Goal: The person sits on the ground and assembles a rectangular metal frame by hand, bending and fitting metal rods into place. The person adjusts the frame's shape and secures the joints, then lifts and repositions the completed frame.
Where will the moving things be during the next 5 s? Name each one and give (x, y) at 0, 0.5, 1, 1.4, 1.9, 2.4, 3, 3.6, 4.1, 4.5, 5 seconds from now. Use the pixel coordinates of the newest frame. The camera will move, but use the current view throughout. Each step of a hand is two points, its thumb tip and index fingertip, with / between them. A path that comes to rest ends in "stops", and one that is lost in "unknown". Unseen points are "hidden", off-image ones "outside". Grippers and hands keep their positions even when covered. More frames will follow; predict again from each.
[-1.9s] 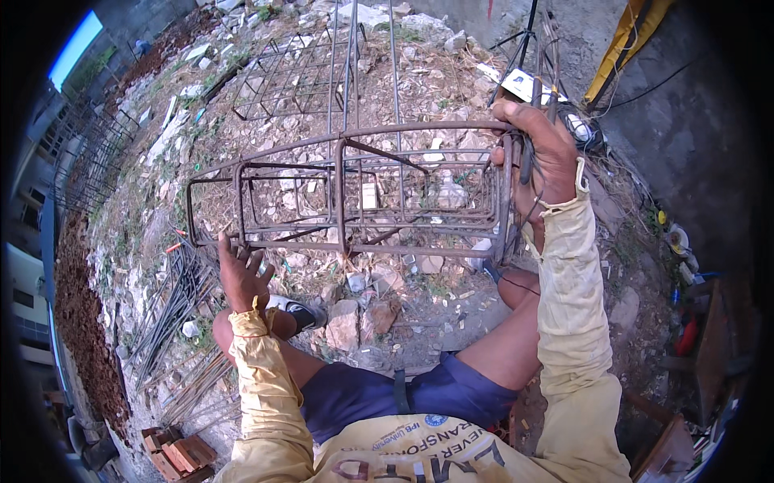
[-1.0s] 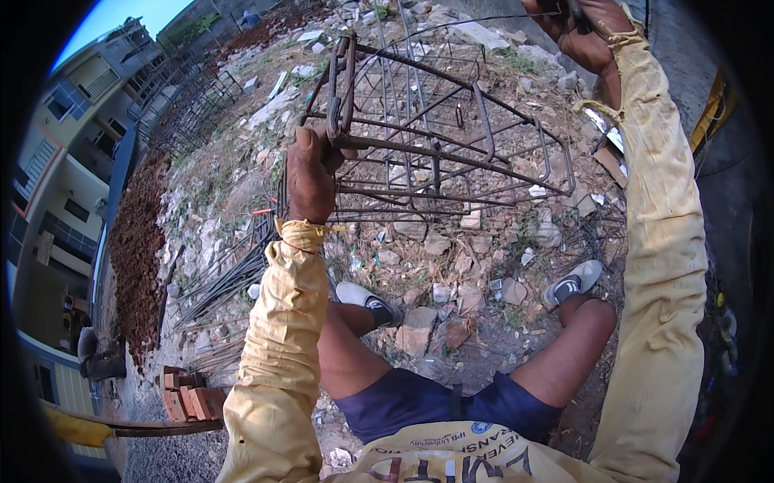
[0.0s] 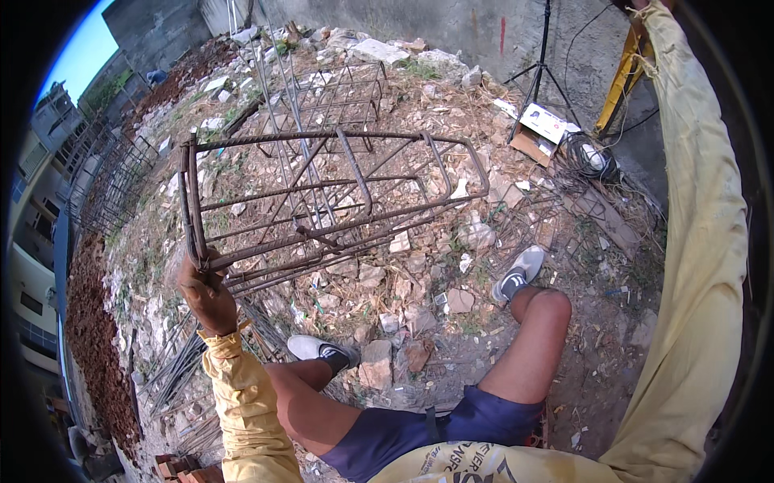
rectangular rebar cage frame: (324, 205) (303, 258) (250, 260) (254, 262) (277, 274) (338, 278) (303, 245) (279, 257) (295, 248) (278, 270) (293, 233)
steel wire-tying pincers: (477, 86) (477, 103) (329, 97) (301, 110) (357, 104) (541, 236) (452, 304) (378, 272) (486, 296) (424, 288) (411, 231)
left hand: (176, 286)/(215, 254) (209, 399)/(234, 391) (153, 377)/(173, 367) (161, 399)/(189, 379) (170, 424)/(194, 404) (151, 352)/(173, 345) (160, 212)/(155, 222) (331, 255)/(343, 273) (396, 257)/(391, 291) (343, 304)/(341, 341) (310, 156)/(296, 188)

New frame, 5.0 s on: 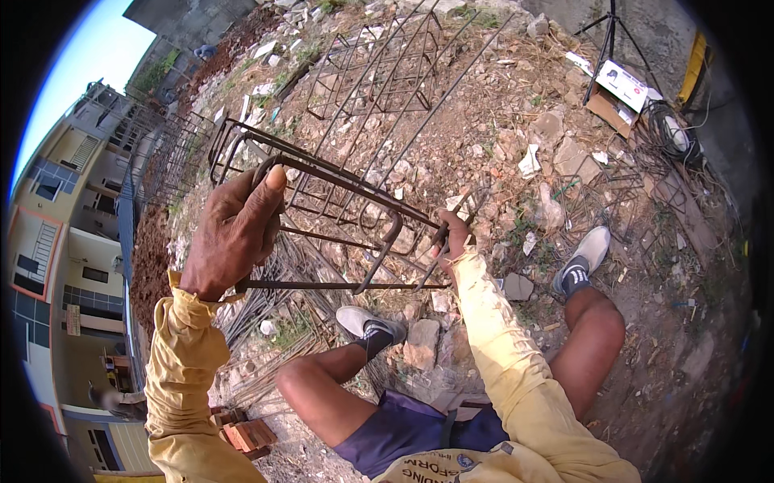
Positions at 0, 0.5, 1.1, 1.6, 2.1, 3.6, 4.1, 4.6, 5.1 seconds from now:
rectangular rebar cage frame: (333, 211) (356, 151) (381, 195) (409, 171) (394, 169) stops
steel wire-tying pincers: (463, 211) (500, 43) (410, 57) (623, 134) (452, 301) (443, 361) (443, 373) (413, 339) (433, 326)
left hand: (280, 170)/(277, 207) (175, 148)/(181, 167) (238, 198)/(240, 215) (246, 191)/(227, 186) (393, 342)/(393, 308) (384, 363)/(396, 367) (372, 341)/(377, 347) (364, 351)/(370, 362) (346, 346)/(355, 350)
right hand: (445, 212)/(444, 225) (471, 39)/(477, 51) (383, 61)/(402, 63) (544, 250)/(556, 223) (446, 351)/(460, 342) (461, 368)/(451, 358) (451, 366)/(437, 362) (446, 345)/(429, 344) (422, 344)/(431, 295)

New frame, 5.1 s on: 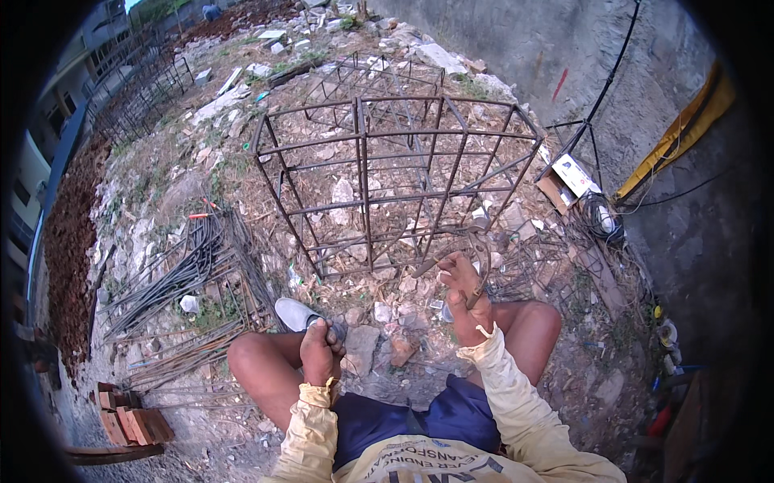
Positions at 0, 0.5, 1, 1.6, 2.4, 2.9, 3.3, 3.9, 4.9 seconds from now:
steel wire-tying pincers: (460, 280) (370, 309) (411, 279) (406, 326) (415, 350) (398, 335) (472, 276) (637, 338) hidden
rusty bent metal rod: hidden hidden hidden hidden (235, 349) (198, 329) (164, 265) (630, 262) (626, 295)
left hand: (321, 319)/(330, 325) (318, 303)/(321, 292) (240, 340)/(248, 336) (266, 333)/(262, 335) (249, 347)/(250, 352) (169, 330)/(176, 325) (131, 252)/(154, 262) (635, 336)/(617, 352) (662, 317)/(656, 341)
right hand: (451, 294)/(459, 257) (356, 326)/(367, 316) (400, 301)/(405, 301) (408, 349)/(415, 349) (408, 361)/(418, 357) (393, 351)/(400, 350) (441, 302)/(443, 308) (582, 317)/(589, 310) (687, 405)/(688, 397)

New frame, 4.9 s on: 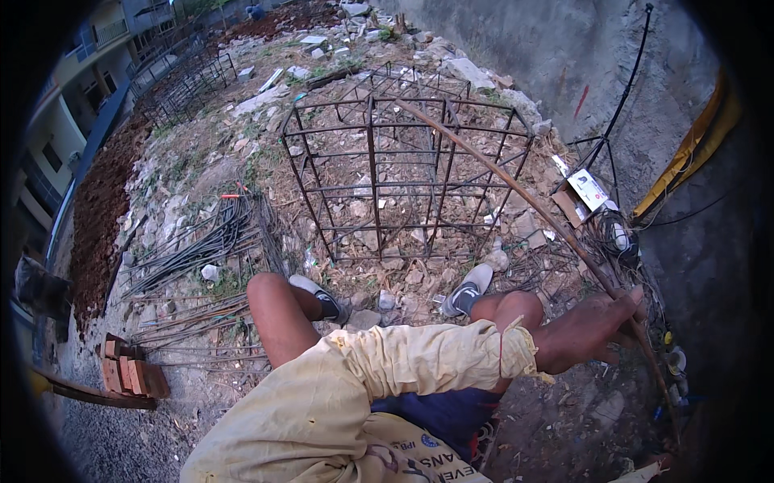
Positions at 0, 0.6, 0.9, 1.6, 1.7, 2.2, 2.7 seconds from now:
steel wire-tying pincers: hidden (668, 442) (635, 425) (441, 301) (453, 308) (561, 333) (489, 260)
rusty bent metal rod: (593, 266) (498, 311) (476, 293) (413, 285) (428, 292) (415, 295) (398, 253)
left hand: (632, 286)/(634, 323) (472, 274)/(478, 283) (447, 240)/(447, 248) (418, 267)/(425, 271) (417, 275)/(430, 277) (408, 270)/(425, 276) (396, 221)/(409, 228)
right hand: (682, 423)/(684, 415) (673, 429)/(673, 423) (622, 411)/(624, 407) (460, 311)/(470, 303) (459, 315)/(469, 307) (528, 322)/(533, 326) (464, 254)/(458, 257)

